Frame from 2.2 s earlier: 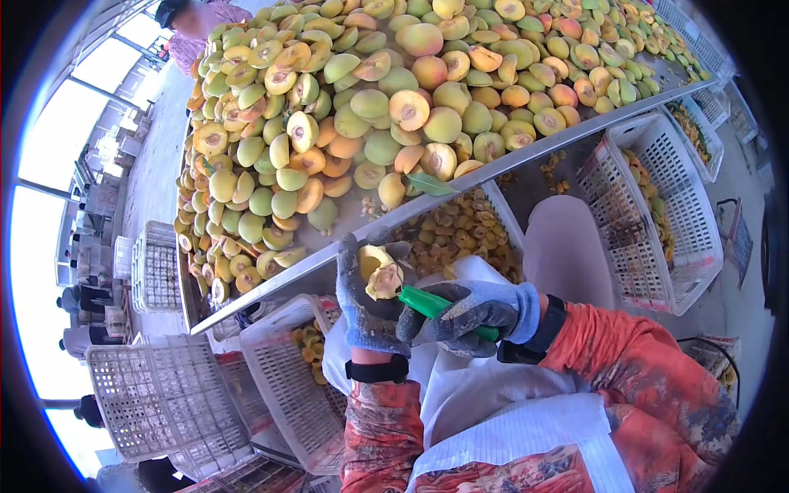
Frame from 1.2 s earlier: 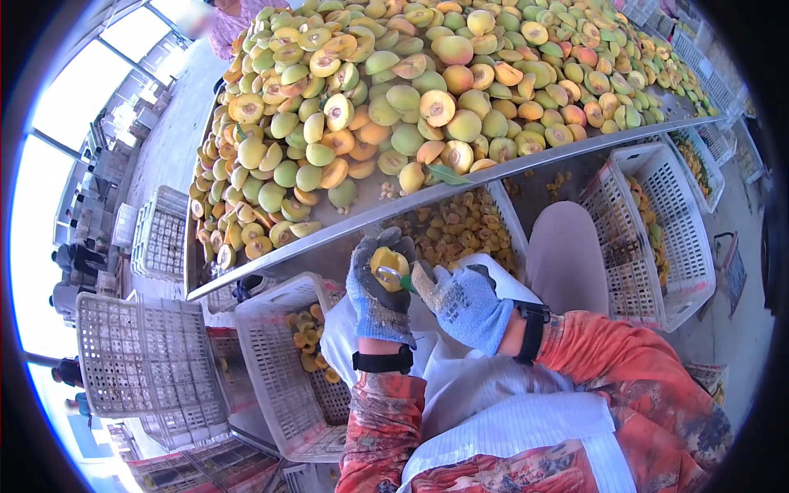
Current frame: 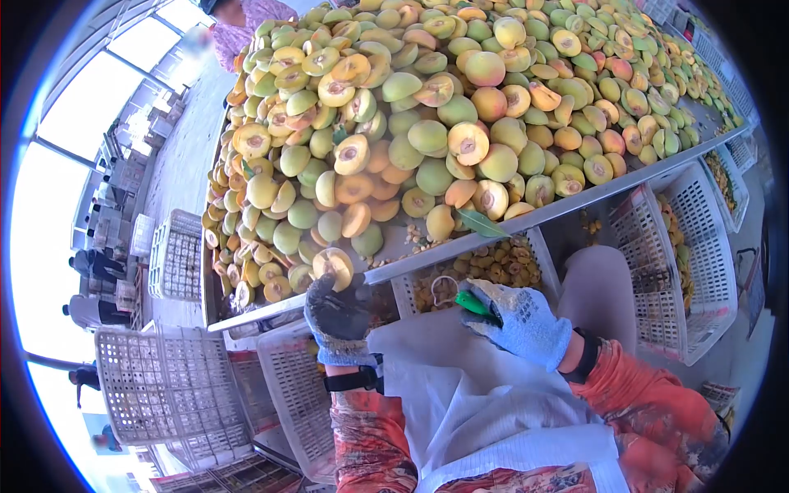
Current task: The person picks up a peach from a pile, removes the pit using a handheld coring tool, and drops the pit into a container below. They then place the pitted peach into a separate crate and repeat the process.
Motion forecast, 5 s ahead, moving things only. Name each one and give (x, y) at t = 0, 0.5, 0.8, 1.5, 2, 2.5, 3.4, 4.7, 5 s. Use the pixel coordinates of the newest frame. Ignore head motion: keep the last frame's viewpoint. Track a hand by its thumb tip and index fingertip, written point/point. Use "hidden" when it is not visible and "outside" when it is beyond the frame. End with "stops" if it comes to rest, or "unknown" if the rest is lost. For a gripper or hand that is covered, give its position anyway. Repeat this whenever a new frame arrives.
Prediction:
green-handled coring tool: (469, 301) (423, 373) (424, 382) (433, 370) (436, 392) (446, 366) (467, 350) (424, 351) (476, 286)
yellow peach half: (333, 267) (388, 370) (390, 395) (404, 377) (411, 372) (423, 344) (440, 329) (368, 335) hidden
left hand: (334, 276)/(334, 256) (354, 358)/(386, 331) (381, 390)/(387, 359) (405, 374)/(394, 352) (393, 359)/(398, 340) (395, 339)/(407, 315) (425, 302)/(435, 295) (340, 321)/(349, 304) (310, 249)/(282, 230)
right hand: (472, 327)/(473, 289) (431, 396)/(436, 364) (429, 405)/(435, 375) (447, 387)/(452, 360) (452, 420)/(441, 402) (459, 389)/(453, 373) (475, 386)/(465, 374) (430, 362)/(429, 334) (481, 309)/(484, 280)

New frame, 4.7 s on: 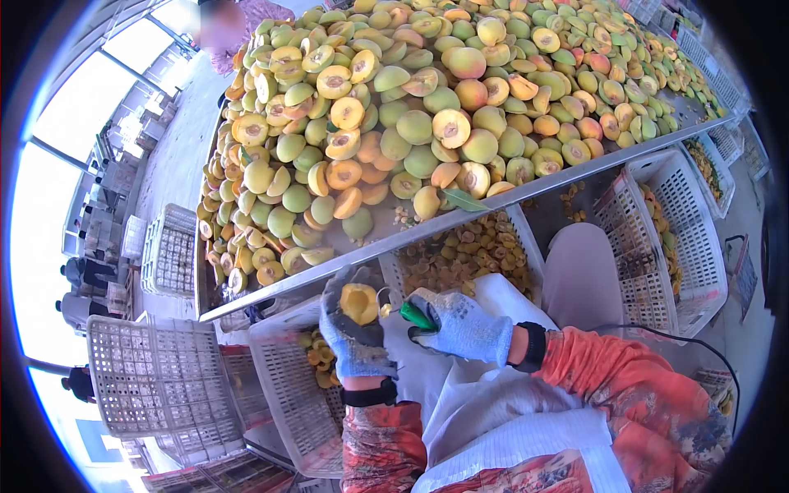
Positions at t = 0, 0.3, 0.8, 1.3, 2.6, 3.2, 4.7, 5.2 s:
green-handled coring tool: (413, 316) (462, 256) (448, 278) (402, 309) (426, 345) (426, 352) (446, 331) (467, 266)
yellow peach half: hidden hidden (322, 255) (386, 326) (401, 343) (398, 337) (424, 307) (384, 296)
left hand: (332, 288)/(341, 274) (304, 225)/(278, 209) (319, 257)/(318, 241) (397, 325)/(383, 306) (390, 344)/(377, 310) (384, 329)/(381, 302) (401, 284)/(409, 271) (357, 277)/(380, 260)
right hand: (420, 326)/(417, 299) (467, 277)/(469, 250) (452, 299)/(452, 266) (402, 330)/(411, 302) (428, 366)/(433, 347) (436, 387)/(434, 372) (450, 360)/(439, 354) (465, 289)/(468, 267)

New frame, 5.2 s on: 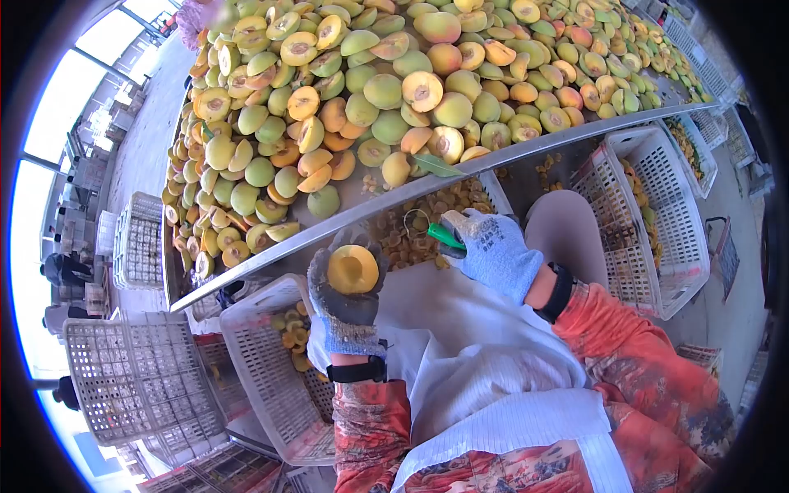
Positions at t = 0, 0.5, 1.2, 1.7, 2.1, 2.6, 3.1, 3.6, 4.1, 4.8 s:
green-handled coring tool: (441, 234) (391, 297) (469, 223) (437, 240) (389, 295) (409, 362) (433, 317) (449, 236) (480, 236) (486, 229)
orange peach half: (316, 179) (316, 179) (332, 179) (303, 209) (361, 285) (367, 303) (394, 275) (289, 326) hidden hidden
left hand: (322, 250)/(347, 230) (327, 257)/(341, 238) (337, 179)/(299, 156) (311, 215)/(302, 196) (341, 286)/(338, 259) (352, 305)/(341, 276) (375, 264)/(379, 245) (250, 300)/(245, 291) (306, 133)/(288, 125) (312, 182)/(296, 165)
right hand: (440, 259)/(442, 235) (413, 305)/(401, 286) (465, 246)/(466, 215) (437, 261)/(433, 221) (399, 318)/(409, 288) (388, 352)/(405, 370) (433, 289)/(422, 345) (445, 253)/(453, 247) (477, 256)/(478, 233) (487, 254)/(484, 233)

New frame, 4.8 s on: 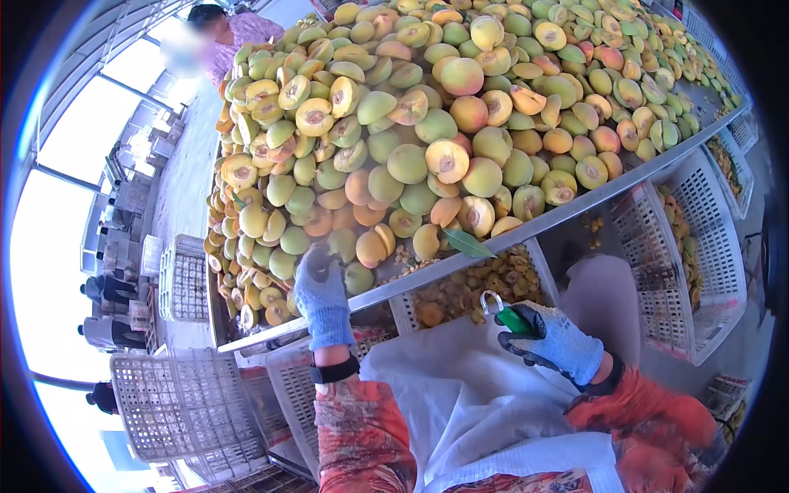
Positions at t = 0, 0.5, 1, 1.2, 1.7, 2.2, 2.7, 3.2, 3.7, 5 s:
green-handled coring tool: (509, 319) (500, 315) (438, 366) (453, 377) (468, 383) (435, 402) (430, 398) (428, 413) (433, 417) (483, 322)
green-skinned peach half: (338, 246) (338, 257) (410, 349) (417, 369) (400, 390) (411, 403) (403, 391) (402, 385) (406, 388) (356, 360)
left hand: (341, 265)/(325, 248) (342, 270)/(319, 239) (383, 374)/(373, 321) (417, 392)/(401, 339) (393, 403)/(405, 369) (388, 407)/(403, 380) (384, 393)/(381, 373) (386, 391)/(380, 370) (385, 394)/(376, 371) (313, 361)/(339, 330)
right hand: (507, 348)/(508, 321) (495, 344)/(491, 320) (433, 385)/(432, 358) (448, 395)/(442, 373) (461, 403)/(458, 369) (442, 420)/(449, 397) (440, 413)/(443, 400) (435, 428)/(425, 416) (441, 440)/(433, 423) (484, 343)/(491, 316)

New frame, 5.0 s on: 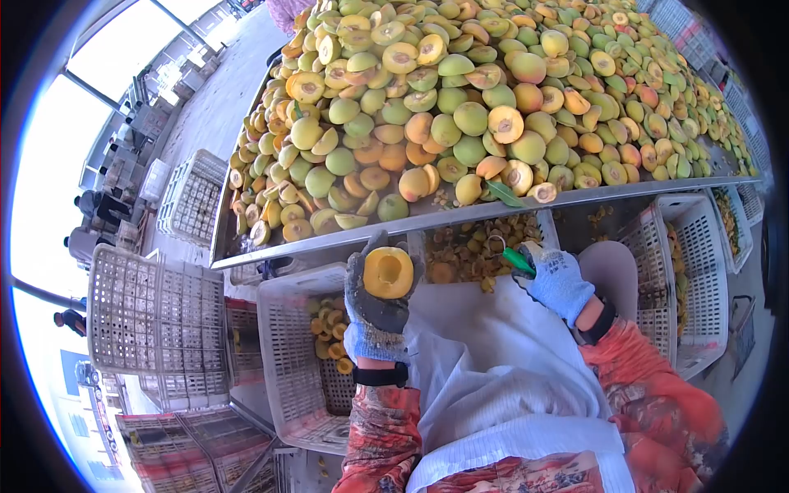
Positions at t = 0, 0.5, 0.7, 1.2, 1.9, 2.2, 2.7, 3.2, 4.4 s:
green-handled coring tool: (515, 259) (434, 306) (449, 302) (515, 256) (445, 285) (442, 320) (460, 312) (474, 316) (482, 281)
green-skinned peach half: (387, 272) (420, 273) (400, 276) hidden hidden hidden hidden hidden hidden
orange peach half: (414, 184) (414, 184) (414, 184) (415, 183) (419, 268) (426, 300) (441, 278) (462, 281) (455, 244)
left hand: (350, 256)/(381, 235) (394, 249)/(414, 238) (366, 252)/(386, 238) (420, 201)/(411, 162) (395, 245)/(415, 228) (410, 284)/(403, 257) (429, 265)/(427, 251) (455, 259)/(453, 241) (430, 217)/(431, 208)
right hand: (513, 278)/(522, 256) (452, 319)/(450, 295) (449, 329)/(443, 310) (513, 274)/(519, 244) (451, 308)/(459, 281) (446, 338)/(446, 337) (458, 338)/(462, 319) (478, 343)/(460, 327) (478, 312)/(470, 290)

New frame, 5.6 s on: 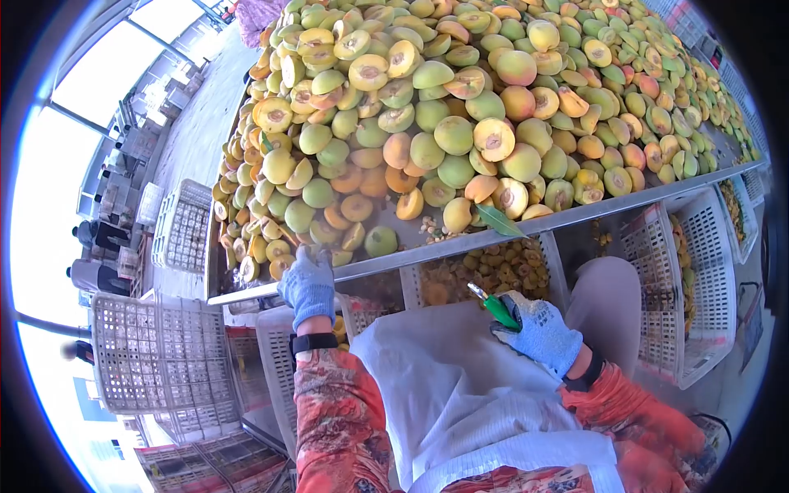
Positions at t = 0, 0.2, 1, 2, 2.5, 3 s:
green-handled coring tool: (497, 308) (500, 306) (432, 338) (434, 370) (426, 400) (445, 393)
yellow peach half: hidden (333, 237) (391, 336) (405, 372) (404, 359) (425, 353)
left hand: (324, 257)/(307, 251) (347, 248)/(321, 231) (396, 333)/(387, 300) (390, 365)/(385, 342) (377, 350)/(383, 327) (409, 324)/(428, 318)
right hand: (498, 329)/(506, 311) (499, 326)/(505, 301) (455, 353)/(446, 318) (465, 384)/(443, 356) (431, 433)/(431, 416) (452, 427)/(433, 413)

